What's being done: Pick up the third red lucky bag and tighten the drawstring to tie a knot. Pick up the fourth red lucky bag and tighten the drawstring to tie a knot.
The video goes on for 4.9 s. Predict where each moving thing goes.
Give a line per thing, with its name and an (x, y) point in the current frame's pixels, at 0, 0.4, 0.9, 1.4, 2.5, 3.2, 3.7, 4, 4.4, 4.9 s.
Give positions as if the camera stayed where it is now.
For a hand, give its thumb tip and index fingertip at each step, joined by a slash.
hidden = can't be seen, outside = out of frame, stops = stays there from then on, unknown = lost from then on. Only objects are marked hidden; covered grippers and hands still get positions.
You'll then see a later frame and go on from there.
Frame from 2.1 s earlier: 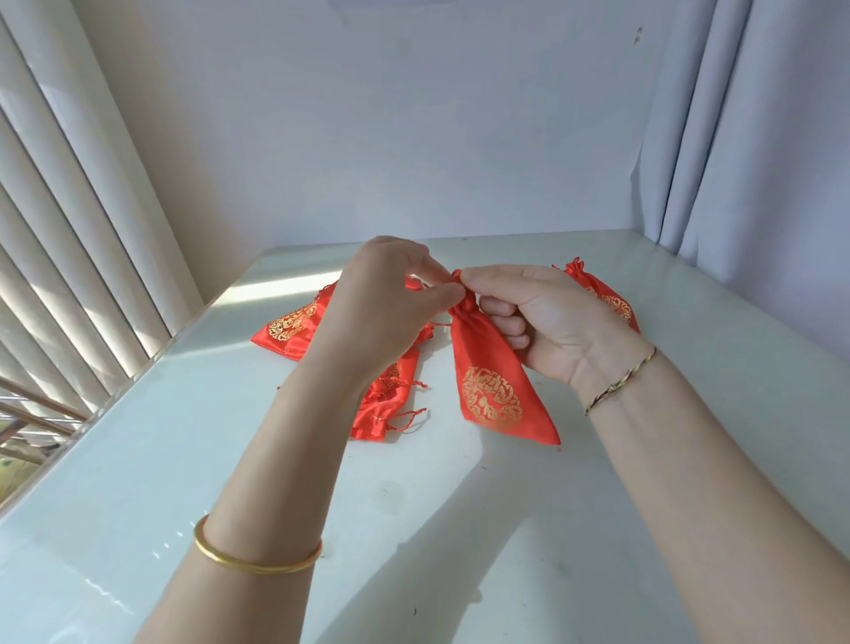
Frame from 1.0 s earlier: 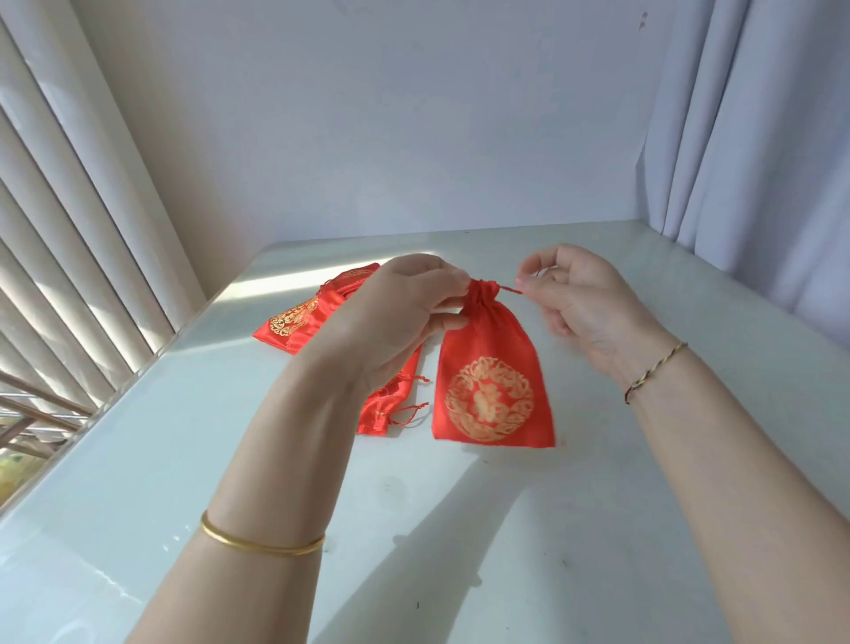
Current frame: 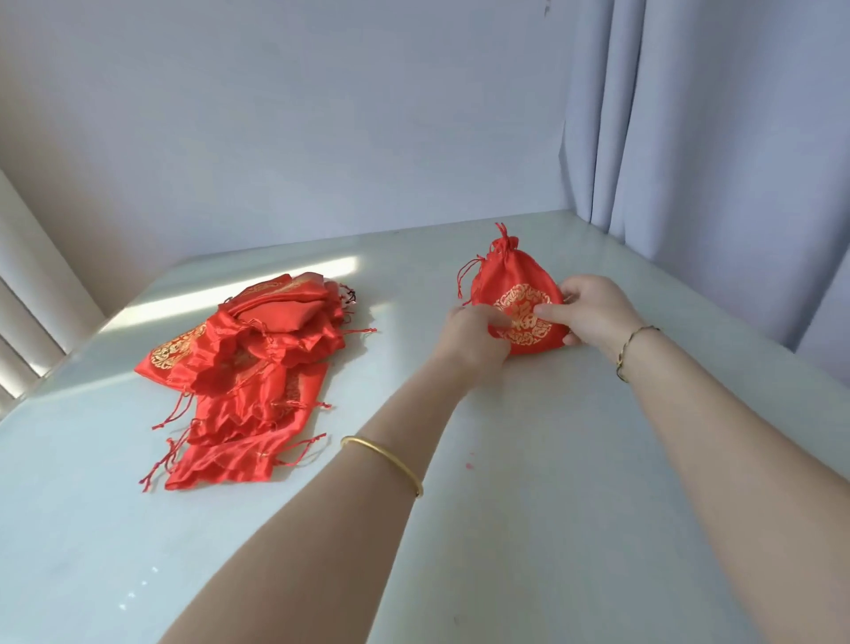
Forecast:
red satin drawstring bag with gold emblem: hidden hidden hidden (251, 347) (325, 375) (325, 376) (307, 366) (290, 416) (301, 444) (295, 412)
left hand: (499, 343)/(512, 321) (496, 337)/(511, 307) (218, 326)/(227, 295) (210, 333)/(214, 300) (289, 321)/(288, 347) (203, 306)/(243, 323) (136, 304)/(135, 337) (289, 277)/(307, 289) (287, 270)/(307, 298) (297, 310)/(298, 293)
right hand: (533, 310)/(541, 310) (541, 294)/(562, 285) (364, 287)/(359, 274) (283, 287)/(271, 293) (395, 274)/(375, 294) (417, 283)/(411, 303) (453, 250)/(453, 291) (336, 193)/(326, 248) (323, 231)/(285, 239) (294, 286)/(318, 341)

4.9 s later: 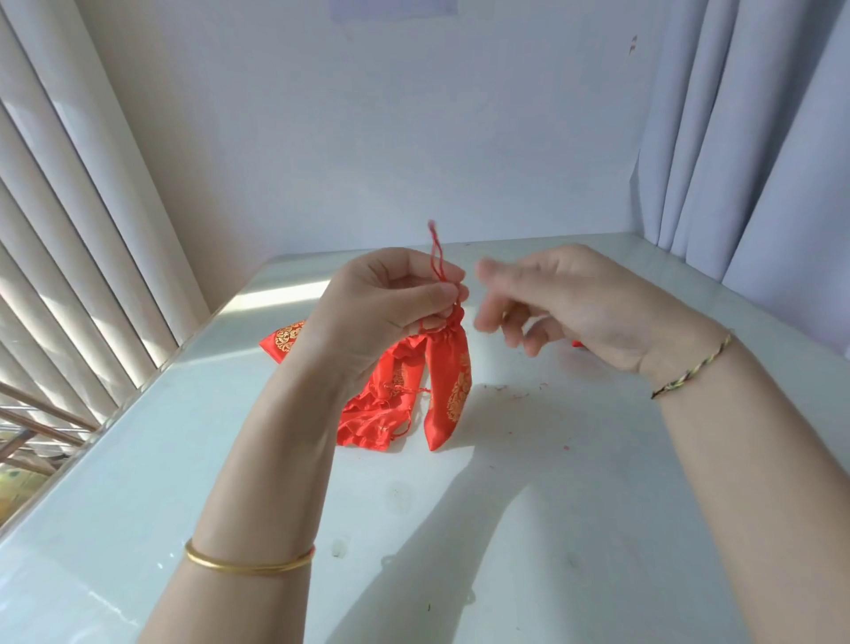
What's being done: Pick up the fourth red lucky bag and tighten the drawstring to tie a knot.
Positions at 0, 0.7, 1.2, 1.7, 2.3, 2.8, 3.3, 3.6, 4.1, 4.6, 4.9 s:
red satin drawstring bag with gold emblem: (448, 378) (443, 391) (456, 377) (435, 375) (445, 407) (438, 409) (436, 406) (439, 402) (455, 387) (461, 390) (462, 389)
left hand: (454, 297)/(460, 282) (443, 285)/(467, 270) (408, 301)/(422, 310) (414, 253)/(435, 279) (460, 282)/(470, 296) (440, 282)/(446, 292) (429, 280)/(439, 284) (435, 308)/(434, 245) (427, 298)/(425, 278) (456, 294)/(460, 284) (461, 297)/(457, 292)
right hand: (470, 275)/(477, 321) (470, 281)/(469, 303) (521, 265)/(527, 302) (511, 262)/(516, 296) (487, 248)/(459, 274) (435, 308)/(447, 296) (435, 302)/(430, 298) (448, 298)/(440, 301) (452, 303)/(456, 311) (463, 293)/(485, 300) (459, 294)/(474, 300)

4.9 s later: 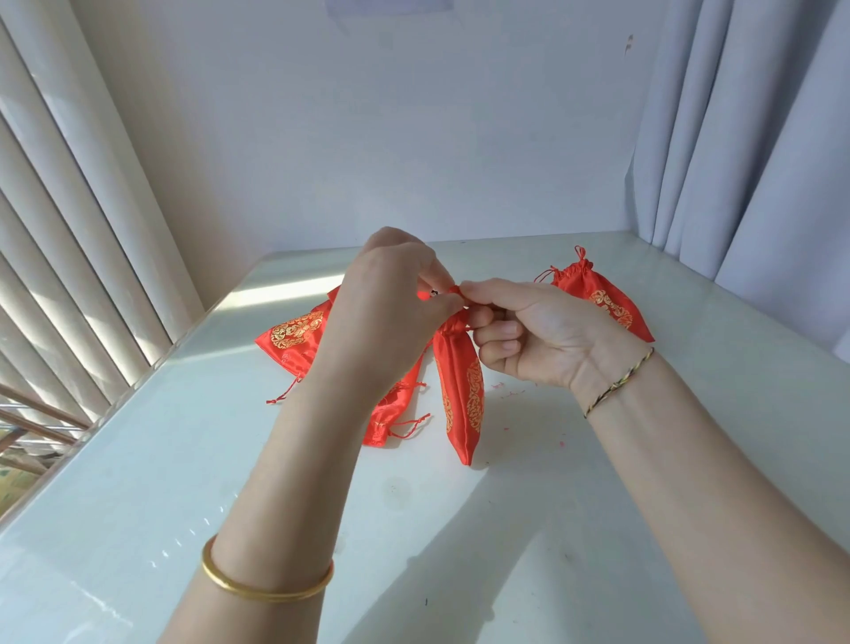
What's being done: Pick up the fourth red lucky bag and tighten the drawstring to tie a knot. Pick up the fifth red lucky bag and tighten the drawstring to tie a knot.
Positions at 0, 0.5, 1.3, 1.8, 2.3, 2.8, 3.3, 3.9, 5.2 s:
red satin drawstring bag with gold emblem: hidden (453, 374) (679, 341) (677, 312) (661, 304) (594, 309) stops
small plain red drawstring bag: hidden hidden (381, 309) (381, 309) (381, 309) (378, 306) (405, 282) (458, 370) (448, 376)
left hand: (458, 293)/(454, 289) (420, 277)/(428, 282) (526, 259)/(531, 269) (589, 344)/(566, 324) (569, 340)/(558, 325) (320, 315)/(325, 290) (352, 311)/(351, 260) (431, 339)/(440, 342) (362, 328)/(374, 333)
right hand: (456, 290)/(471, 296) (479, 291)/(476, 277) (559, 359)/(552, 341) (617, 315)/(634, 322) (641, 325)/(657, 306) (390, 315)/(392, 291) (424, 283)/(415, 280) (473, 327)/(477, 343) (535, 303)/(527, 304)

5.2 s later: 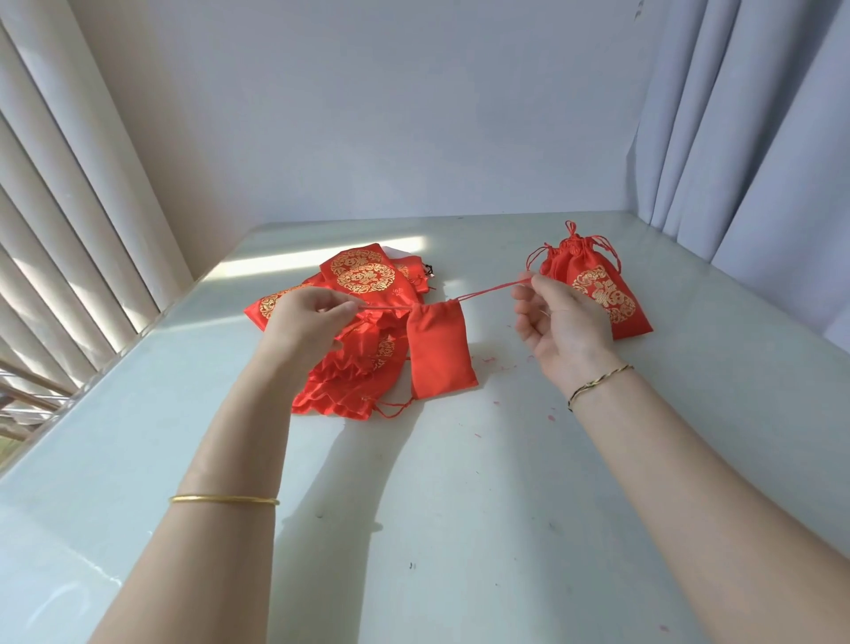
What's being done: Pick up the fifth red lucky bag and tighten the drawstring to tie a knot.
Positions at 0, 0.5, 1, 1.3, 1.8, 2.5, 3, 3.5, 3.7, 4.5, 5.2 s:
small plain red drawstring bag: (440, 349) (443, 348) (451, 306) (457, 363) (461, 399) (445, 349) (481, 384) (450, 393) (457, 377) (439, 323) (465, 369)
left hand: (353, 299)/(365, 304) (348, 290)/(349, 303) (310, 252)/(334, 278) (372, 206)/(392, 240) (480, 275)/(479, 296) (442, 249)/(461, 256) (448, 301)/(485, 279) (446, 278)/(473, 269) (424, 259)/(438, 271) (321, 224)/(342, 270) (463, 294)/(473, 315)
right hand: (530, 277)/(522, 277) (538, 267)/(540, 269) (585, 258)/(580, 258) (564, 210)/(565, 221) (510, 180)/(490, 199) (477, 273)/(477, 293) (473, 286)/(456, 292) (459, 275)/(457, 300) (482, 260)/(485, 288) (527, 272)/(530, 297) (495, 255)/(467, 269)

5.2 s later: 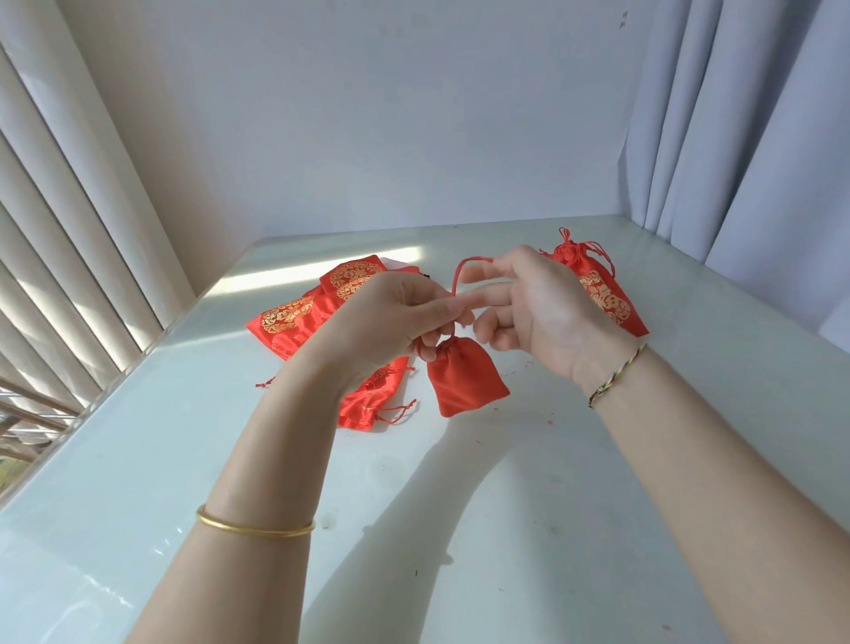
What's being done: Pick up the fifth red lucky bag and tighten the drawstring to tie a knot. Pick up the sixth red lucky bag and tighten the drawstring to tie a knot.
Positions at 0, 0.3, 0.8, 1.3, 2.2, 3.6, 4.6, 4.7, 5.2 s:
small plain red drawstring bag: (464, 377) (451, 365) (424, 371) (424, 362) (430, 355) (505, 346) (606, 326) stops
left hand: (459, 304)/(469, 324) (443, 291)/(454, 304) (423, 291)/(429, 301) (412, 291)/(420, 285) (443, 297)/(444, 297) (464, 293)/(468, 300) (369, 320)/(383, 299) (336, 315)/(343, 284) (347, 286)/(355, 284)
right hand: (489, 266)/(462, 280) (458, 306)/(472, 285) (422, 328)/(430, 320) (431, 309)/(421, 305) (446, 298)/(447, 305) (498, 344)/(505, 341) (490, 317)/(475, 300) (451, 324)/(441, 306) (422, 326)/(419, 277)

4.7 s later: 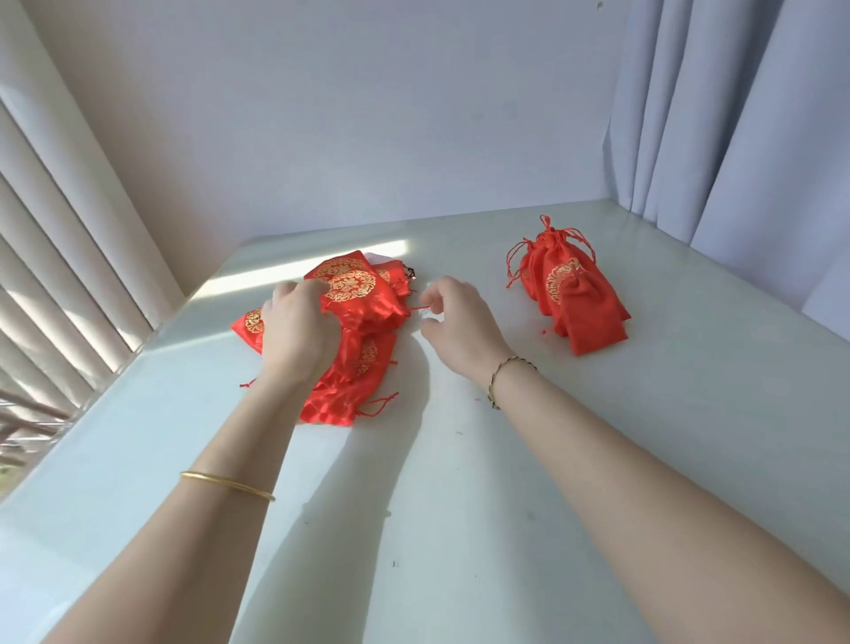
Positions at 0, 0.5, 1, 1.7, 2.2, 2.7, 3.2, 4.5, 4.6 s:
red satin drawstring bag with gold emblem: (351, 285) (352, 285) (315, 316) (278, 283) (384, 318) (421, 335) (425, 333) (423, 354) (421, 352)
left hand: (314, 314)/(321, 282) (325, 284)/(334, 281) (313, 255)/(317, 250) (245, 192)/(246, 182) (327, 228)/(327, 225) (351, 271)/(348, 259) (337, 261)/(341, 275) (415, 244)/(414, 236) (434, 270)/(443, 250)
right hand: (429, 318)/(419, 300) (402, 320)/(398, 272) (349, 326)/(369, 301) (318, 304)/(319, 337) (433, 235)/(419, 237) (468, 250)/(479, 301) (498, 256)/(494, 275) (492, 147)/(477, 202) (467, 143)/(456, 200)

